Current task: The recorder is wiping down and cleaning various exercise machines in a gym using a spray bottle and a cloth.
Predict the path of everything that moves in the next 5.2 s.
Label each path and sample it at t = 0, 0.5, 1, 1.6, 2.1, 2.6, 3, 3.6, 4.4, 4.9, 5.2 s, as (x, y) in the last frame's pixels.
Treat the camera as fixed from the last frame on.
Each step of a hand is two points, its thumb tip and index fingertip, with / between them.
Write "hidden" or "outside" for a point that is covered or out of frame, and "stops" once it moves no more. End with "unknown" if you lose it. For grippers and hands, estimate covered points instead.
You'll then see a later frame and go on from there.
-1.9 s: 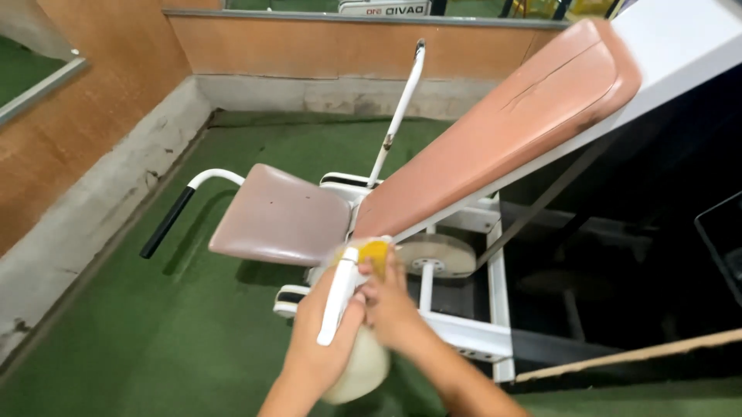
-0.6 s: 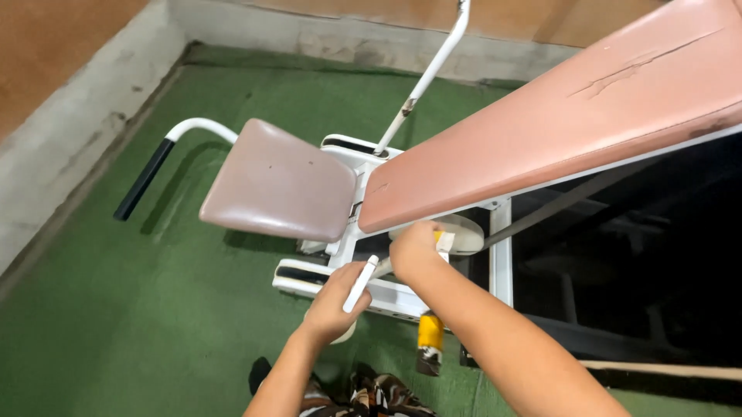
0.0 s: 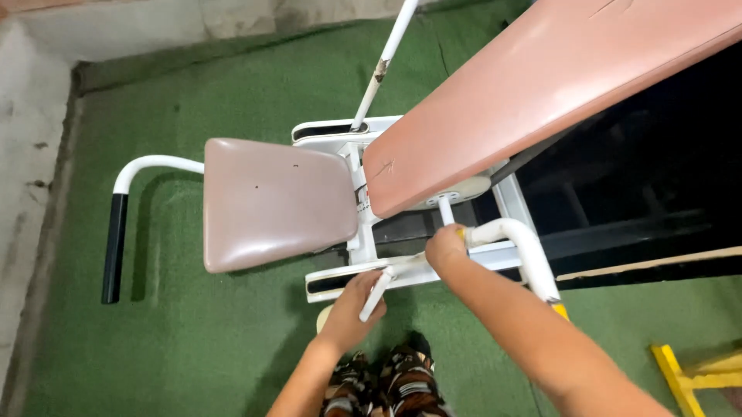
white spray bottle: (357, 307) (351, 284) (356, 279) (348, 292) (355, 335) (400, 379) (466, 411) (484, 396) (472, 343) (488, 298) (479, 283)
yellow, white and blue cloth: (460, 234) (408, 264) (394, 281) (430, 254) (437, 367) outside outside outside (603, 346) (515, 278) (507, 246)
left hand: (383, 305)/(381, 275) (371, 284)/(370, 256) (372, 279)/(372, 256) (363, 290)/(370, 268) (384, 356)/(397, 336) (422, 408)/(425, 382) outside/(491, 403) (507, 410)/(505, 388) (488, 351)/(489, 333) (494, 296)/(491, 278) (484, 283)/(479, 266)
right hand: (440, 253)/(442, 246) (393, 272)/(398, 264) (379, 284)/(385, 275) (404, 263)/(402, 253) (463, 368)/(444, 347) (447, 395)/(478, 382) outside/(563, 409) (589, 406)/(603, 398) (634, 329)/(609, 326) (526, 273)/(514, 268) (511, 247)/(512, 235)

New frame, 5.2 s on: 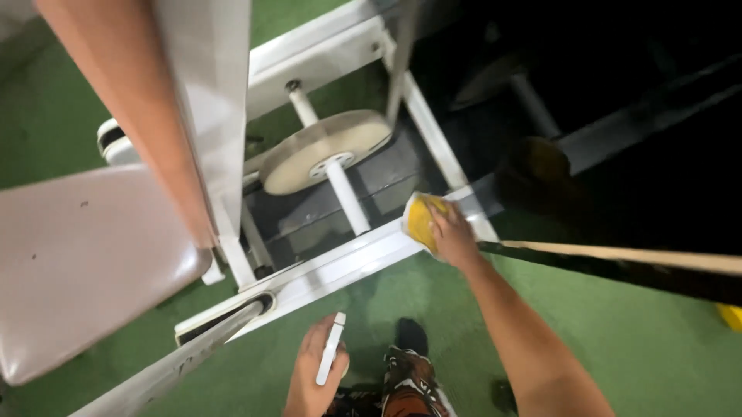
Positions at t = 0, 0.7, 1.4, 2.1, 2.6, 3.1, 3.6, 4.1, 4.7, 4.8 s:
white spray bottle: (330, 353) (327, 333) (319, 337) (329, 353) outside outside outside hidden hidden hidden
yellow, white and blue cloth: (427, 222) (317, 272) (385, 240) (461, 218) (396, 297) outside outside hidden hidden hidden
left hand: (340, 349)/(334, 315) (332, 326)/(323, 300) (326, 331)/(320, 305) (334, 348)/(326, 317) (302, 414)/(295, 377) outside outside unknown
right hand: (431, 224)/(433, 202) (321, 280)/(312, 261) (379, 252)/(393, 228) (412, 254)/(407, 239) (418, 283)/(400, 271) outside outside unknown

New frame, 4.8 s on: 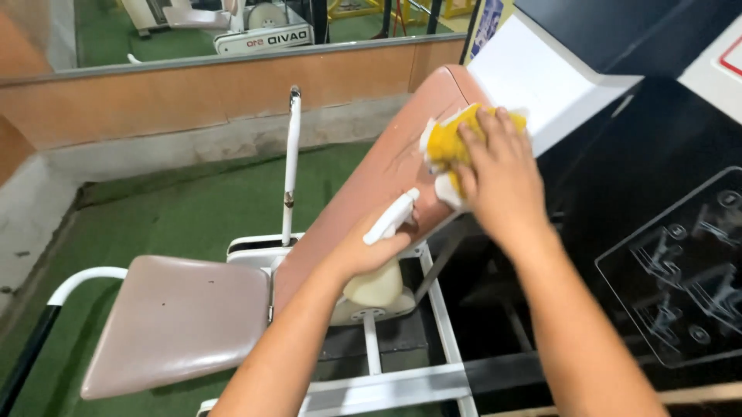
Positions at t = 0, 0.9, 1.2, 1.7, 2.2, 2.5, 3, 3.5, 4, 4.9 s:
white spray bottle: (380, 255) (381, 260) (378, 252) (469, 258) (467, 253) (451, 251) (374, 279) (370, 284) (367, 282) (416, 269)
yellow, white and blue cloth: (466, 141) (451, 125) (469, 180) (583, 108) (527, 193) (556, 157) (450, 247) (409, 268) (542, 172) (534, 99)
left hand: (406, 237)/(413, 220) (407, 239)/(415, 217) (404, 243)/(411, 224) (490, 255)/(500, 219) (488, 235)/(499, 197) (470, 236)/(487, 211) (391, 271)/(404, 247) (382, 271)/(394, 252) (379, 270)/(392, 252) (422, 258)/(435, 234)
right hand: (459, 167)/(463, 127) (452, 146)/(455, 113) (456, 211)/(477, 169) (579, 138)/(611, 85) (523, 200)/(547, 171) (538, 187)/(578, 145) (455, 265)/(466, 238) (400, 277)/(409, 264) (534, 175)/(545, 170) (510, 118)/(514, 96)

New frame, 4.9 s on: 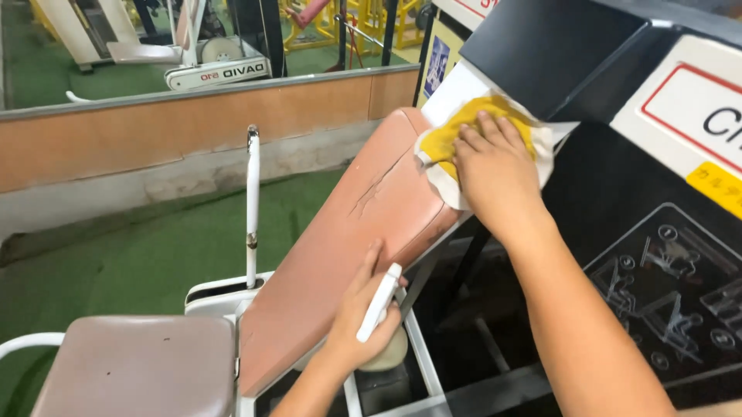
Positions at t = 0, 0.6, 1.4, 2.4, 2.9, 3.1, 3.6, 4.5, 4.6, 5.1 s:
white spray bottle: (381, 322) (359, 318) (354, 314) (415, 295) (383, 286) (381, 296) (427, 221) (431, 246) (433, 253) (401, 299)
yellow, white and blue cloth: (478, 139) (430, 107) (432, 85) (588, 40) (503, 56) (514, 117) (533, 124) (492, 127) (500, 142) (421, 131)
left hand: (386, 309)/(397, 282) (368, 308)/(378, 287) (363, 308)/(373, 278) (424, 282)/(432, 258) (392, 276)/(398, 249) (392, 275)/(389, 235) (467, 189)/(485, 144) (433, 216)/(439, 156) (439, 225)/(434, 160) (413, 284)/(401, 211)
right hand: (458, 158)/(458, 137) (424, 125)/(422, 116) (424, 104)/(423, 92) (531, 72)/(551, 27) (470, 84)/(474, 57) (482, 145)/(476, 133) (497, 164)/(489, 137) (461, 155)/(458, 134) (467, 165)/(464, 143) (418, 139)/(413, 124)

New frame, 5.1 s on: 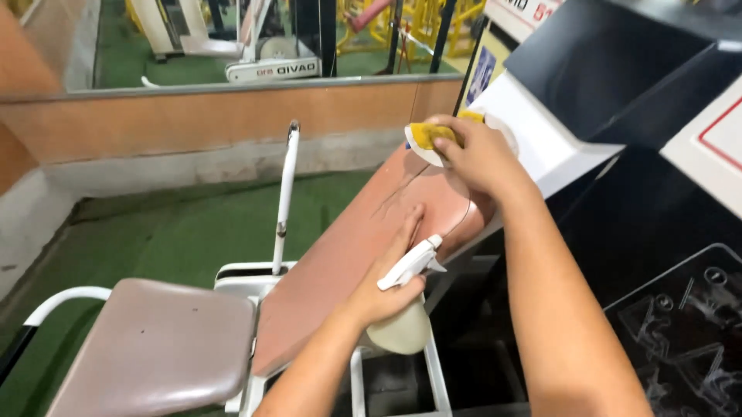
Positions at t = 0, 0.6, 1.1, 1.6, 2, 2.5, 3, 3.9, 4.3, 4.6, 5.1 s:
white spray bottle: (402, 297) (328, 361) (309, 342) (310, 339) (310, 338) (319, 340) (296, 339) (256, 329) (213, 330) (192, 355) (217, 360)
yellow, white and blue cloth: (446, 138) (376, 279) (416, 256) (358, 327) (468, 224) (366, 330) (446, 274) (333, 305) (311, 313) (283, 339) (362, 266)
left hand: (417, 285)/(415, 212) (352, 340)/(343, 282) (321, 323)/(319, 311) (325, 324)/(322, 312) (323, 323)/(328, 305) (336, 327)/(340, 294) (311, 328)/(314, 297) (262, 304)/(248, 287) (220, 312)/(205, 297) (201, 336)/(188, 319) (231, 343)/(223, 319)
right hand: (443, 145)/(440, 130) (376, 304)/(368, 279) (402, 287)/(388, 258) (348, 354)/(335, 341) (443, 263)/(438, 227) (345, 334)/(350, 320) (454, 274)/(445, 263) (330, 338)/(320, 318) (305, 344)/(299, 331) (279, 365)/(274, 351) (356, 286)/(353, 268)

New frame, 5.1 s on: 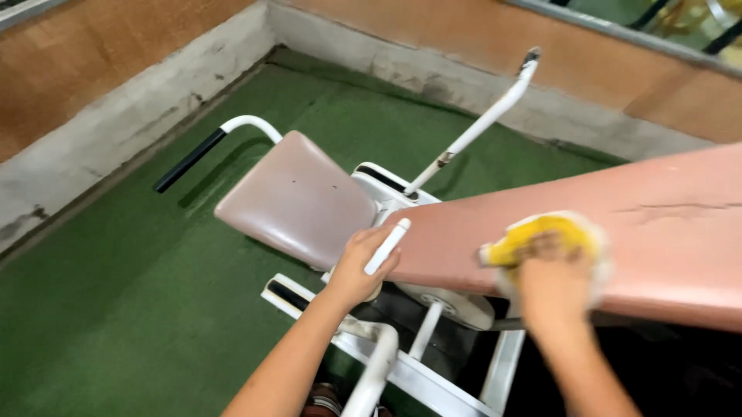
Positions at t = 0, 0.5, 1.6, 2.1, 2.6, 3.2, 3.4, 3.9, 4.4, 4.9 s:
white spray bottle: (379, 259) (399, 269) (423, 217) (444, 197) (426, 167) (431, 168) (419, 174) (375, 172) (363, 168) (361, 165)
yellow, white and blue cloth: (547, 253) (482, 254) (593, 219) (644, 152) (572, 188) (616, 162) (525, 185) (434, 198) (383, 244) (498, 195)
left hand: (398, 253)/(398, 227) (420, 264)/(431, 245) (430, 230)/(453, 203) (450, 205)/(473, 187) (436, 174)/(456, 158) (440, 176)/(459, 158) (428, 182)/(443, 166) (385, 179)/(396, 165) (374, 175)/(386, 163) (371, 172)/(386, 158)
right hand: (529, 268)/(533, 247) (470, 272)/(472, 252) (565, 236)/(588, 205) (606, 170)/(631, 149) (558, 206)/(569, 182) (576, 157)/(587, 159) (497, 179)/(509, 178) (417, 197)/(424, 196) (369, 256)/(370, 254) (484, 211)/(493, 194)

